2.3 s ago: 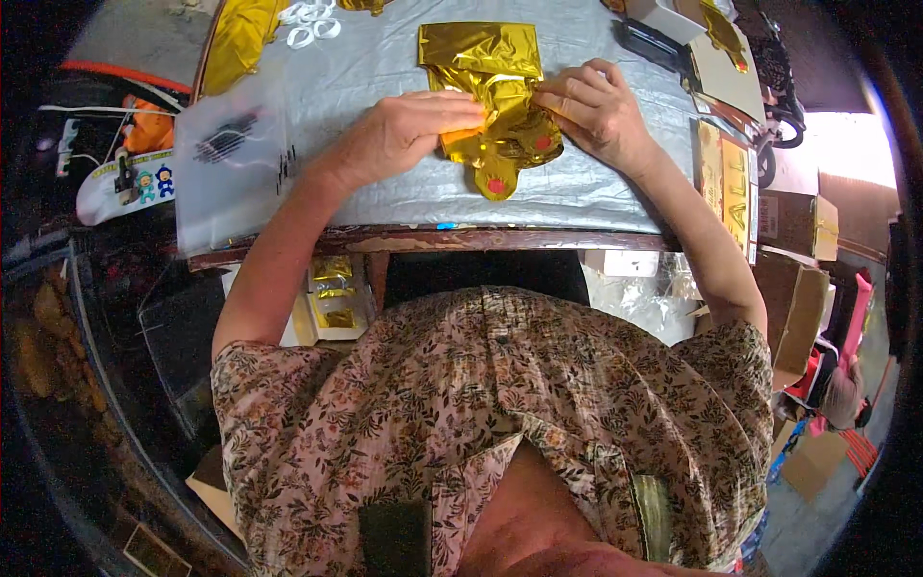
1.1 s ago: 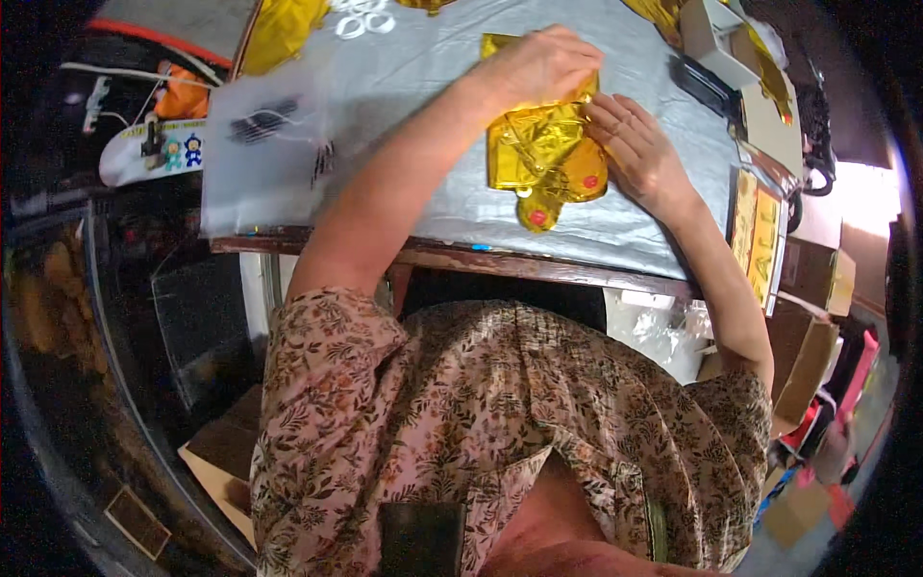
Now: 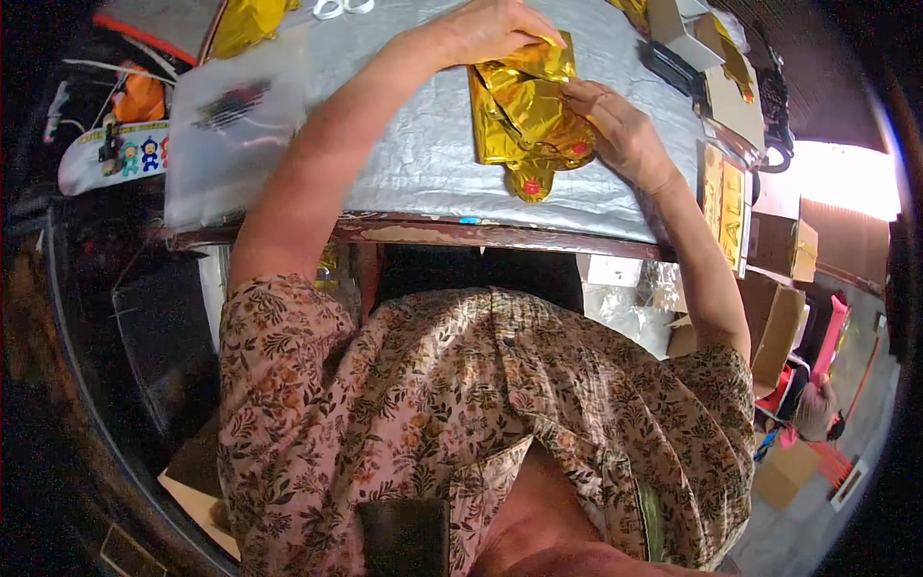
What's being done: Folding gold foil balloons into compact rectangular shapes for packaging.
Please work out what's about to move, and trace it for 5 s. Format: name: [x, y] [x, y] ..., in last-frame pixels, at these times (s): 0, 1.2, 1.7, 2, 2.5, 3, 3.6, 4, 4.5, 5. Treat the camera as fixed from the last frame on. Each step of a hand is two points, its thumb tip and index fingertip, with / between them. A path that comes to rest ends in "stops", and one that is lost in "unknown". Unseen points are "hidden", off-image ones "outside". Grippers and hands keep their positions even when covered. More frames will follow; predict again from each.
left hand: [540, 47]/[557, 45] [536, 35]/[558, 8] [461, 21]/[456, 19] [476, 30]/[447, 40] [482, 27]/[451, 47] [475, 20]/[468, 26] [471, 16]/[470, 22] [487, 21]/[479, 15] [475, 34]/[487, 23] [484, 32]/[492, 22]
right hand: [588, 122]/[572, 102] [562, 50]/[550, 50] [523, 57]/[510, 32] [513, 62]/[498, 38] [511, 63]/[505, 39] [503, 63]/[506, 31] [521, 46]/[509, 31] stops

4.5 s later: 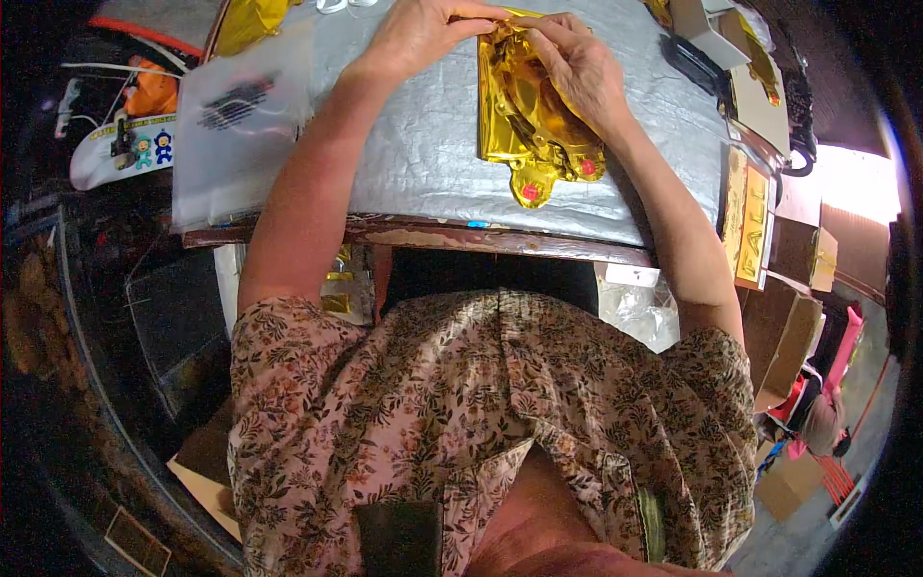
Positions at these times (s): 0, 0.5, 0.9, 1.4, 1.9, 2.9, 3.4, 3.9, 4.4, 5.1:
left hand: [486, 26]/[499, 13] [496, 23]/[504, 13] [495, 15]/[494, 8] [490, 19]/[493, 14] [492, 26]/[500, 18] [491, 13]/[497, 7] [492, 14]/[504, 6] [478, 14]/[494, 11] [480, 17]/[486, 15] [480, 34]/outside
right hand: [534, 38]/[523, 23] [531, 41]/[524, 26] [525, 52]/[531, 12] [533, 60]/[517, 38] [529, 62]/[512, 35] [531, 53]/[516, 17] [532, 51]/[520, 15] [529, 56]/[515, 36] [532, 54]/[523, 31] [524, 71]/[504, 45]

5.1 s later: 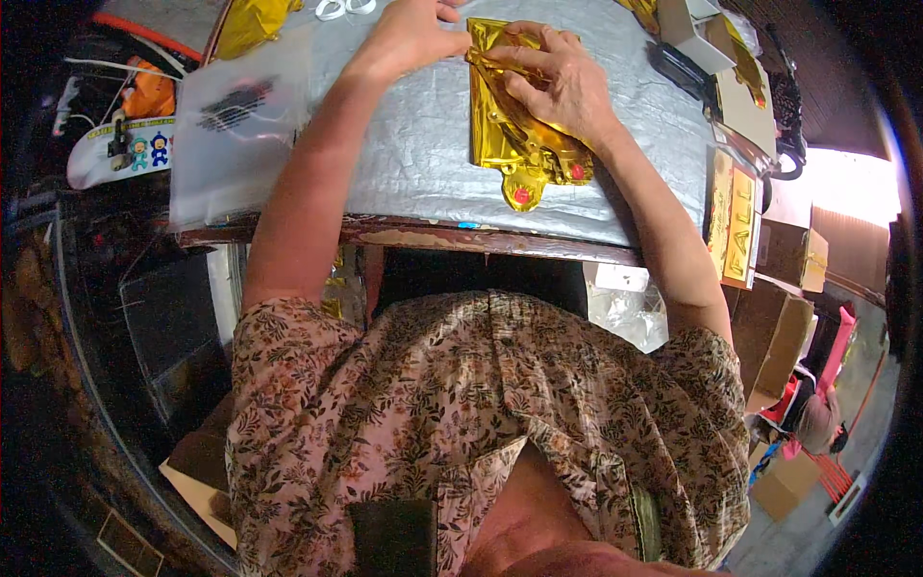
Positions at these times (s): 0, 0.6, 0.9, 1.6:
left hand: [473, 43]/[453, 0] [477, 31]/[465, 12] [476, 28]/[474, 20] [468, 38]/[475, 35]

